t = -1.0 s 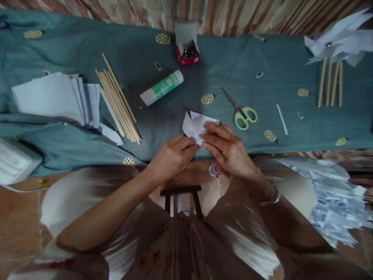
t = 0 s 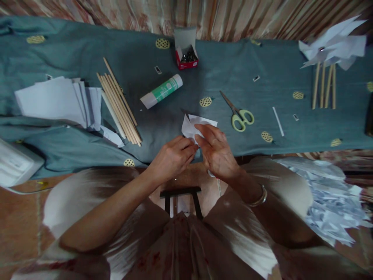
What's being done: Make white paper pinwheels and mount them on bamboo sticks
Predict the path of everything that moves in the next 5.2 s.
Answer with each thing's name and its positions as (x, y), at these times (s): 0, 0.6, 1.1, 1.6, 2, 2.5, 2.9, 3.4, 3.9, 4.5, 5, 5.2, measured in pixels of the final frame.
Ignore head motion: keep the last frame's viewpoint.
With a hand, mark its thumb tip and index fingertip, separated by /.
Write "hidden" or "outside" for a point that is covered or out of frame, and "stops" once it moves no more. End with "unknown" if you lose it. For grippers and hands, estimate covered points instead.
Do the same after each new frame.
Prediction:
left hand: (195, 151)/(196, 151) (195, 150)/(197, 148) (186, 138)/(189, 134) (195, 144)/(194, 144) (191, 153)/(192, 151) stops
right hand: (199, 146)/(188, 138) (214, 130)/(206, 116) (214, 138)/(203, 131) (212, 142)/(205, 132) (209, 150)/(202, 147) (203, 147)/(198, 149) (201, 142)/(199, 146) (200, 142)/(199, 143) (200, 142)/(195, 139) (200, 146)/(191, 141) (198, 148)/(186, 140) (202, 146)/(189, 139)

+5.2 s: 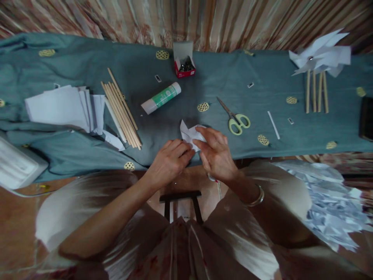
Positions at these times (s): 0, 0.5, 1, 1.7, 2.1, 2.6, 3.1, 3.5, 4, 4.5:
left hand: (192, 156)/(193, 154) (185, 147)/(188, 145) (187, 146)/(190, 144) (189, 154)/(195, 152) (191, 160)/(193, 157) stops
right hand: (200, 149)/(187, 143) (219, 142)/(206, 132) (208, 146)/(203, 147) (198, 146)/(196, 138) (196, 145)/(194, 138) (196, 145)/(193, 138) (194, 145)/(193, 138) (197, 146)/(193, 139) (199, 149)/(192, 142) (198, 150)/(188, 145)

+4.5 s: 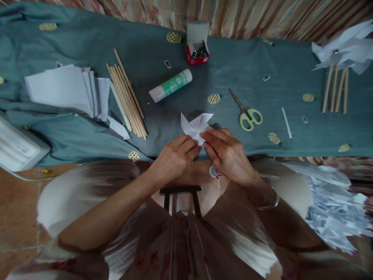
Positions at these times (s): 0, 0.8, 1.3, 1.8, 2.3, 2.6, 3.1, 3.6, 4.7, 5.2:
white paper pinwheel head: (197, 131) (197, 130) (196, 130) (197, 130) (197, 130) (197, 130) (199, 129) (199, 130) (201, 133) (202, 113)
left hand: (198, 151)/(200, 150) (198, 152)/(199, 150) (197, 152)/(199, 150) (197, 152)/(199, 151) (196, 152)/(197, 152) (197, 151)/(198, 150) (197, 152)/(200, 149) (196, 149)/(201, 146) (194, 113)/(200, 121) (201, 116)/(202, 113)
right hand: (206, 143)/(196, 137) (206, 144)/(198, 136) (206, 144)/(197, 138) (205, 143)/(197, 137) (201, 141)/(197, 144) (205, 141)/(197, 143) (211, 131)/(209, 123) (215, 136)/(206, 127) (208, 141)/(205, 143) (214, 133)/(208, 135)

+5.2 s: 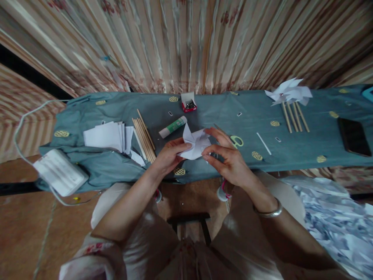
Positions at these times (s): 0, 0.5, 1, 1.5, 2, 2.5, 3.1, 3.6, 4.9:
left hand: (194, 146)/(196, 143) (200, 145)/(197, 141) (202, 146)/(198, 142) (201, 147)/(198, 143) (202, 147)/(198, 144) (202, 146)/(199, 143) (198, 142)/(195, 141) (199, 143)/(196, 141) (201, 144)/(196, 143)
right hand: (205, 156)/(202, 157) (203, 150)/(202, 151) (201, 148)/(202, 150) (200, 148)/(201, 149) (200, 148)/(201, 148) (200, 148)/(202, 148) (210, 139)/(213, 129) (197, 147)/(200, 139) (196, 148)/(200, 140)

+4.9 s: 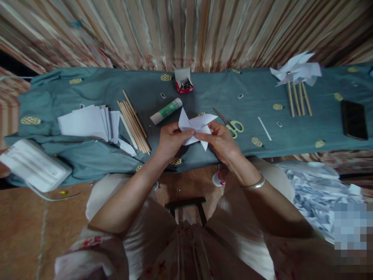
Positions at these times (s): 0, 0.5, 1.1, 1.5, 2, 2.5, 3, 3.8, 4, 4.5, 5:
white paper pinwheel head: (196, 128) (196, 129) (198, 128) (197, 128) (198, 127) (198, 128) (196, 130) (195, 131) (195, 131) (189, 123) (189, 124)
left hand: (197, 131)/(192, 129) (197, 131)/(193, 129) (198, 131)/(194, 130) (198, 130)/(193, 131) (194, 135)/(188, 120) (193, 132)/(193, 133) (194, 133)/(194, 135) (197, 131)/(192, 132) (197, 132)/(192, 132) (190, 125)/(187, 127) (191, 124)/(188, 126)
right hand: (192, 135)/(196, 126) (194, 132)/(197, 124) (197, 130)/(199, 124) (195, 132)/(198, 125) (197, 131)/(199, 124) (196, 133)/(198, 124) (194, 133)/(196, 123) (195, 134)/(196, 125) (194, 135)/(196, 124) (196, 132)/(207, 110) (197, 133)/(196, 133)

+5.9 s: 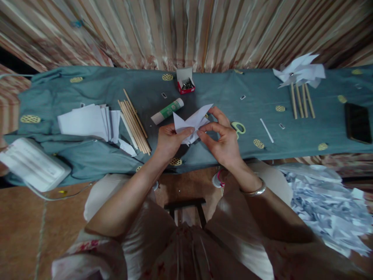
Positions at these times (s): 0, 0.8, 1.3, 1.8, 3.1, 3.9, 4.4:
white paper pinwheel head: (193, 126) (193, 127) (198, 132) (201, 129) (199, 131) stops
left hand: (197, 128)/(191, 129) (194, 130)/(190, 130) (199, 135)/(193, 135) (186, 121)/(185, 111) (198, 136)/(194, 138) (195, 137)/(193, 138) (194, 137)/(194, 138)
right hand: (198, 133)/(198, 134) (207, 124)/(209, 123) (196, 135)/(199, 133) (200, 131)/(201, 131) (196, 136)/(197, 135) stops

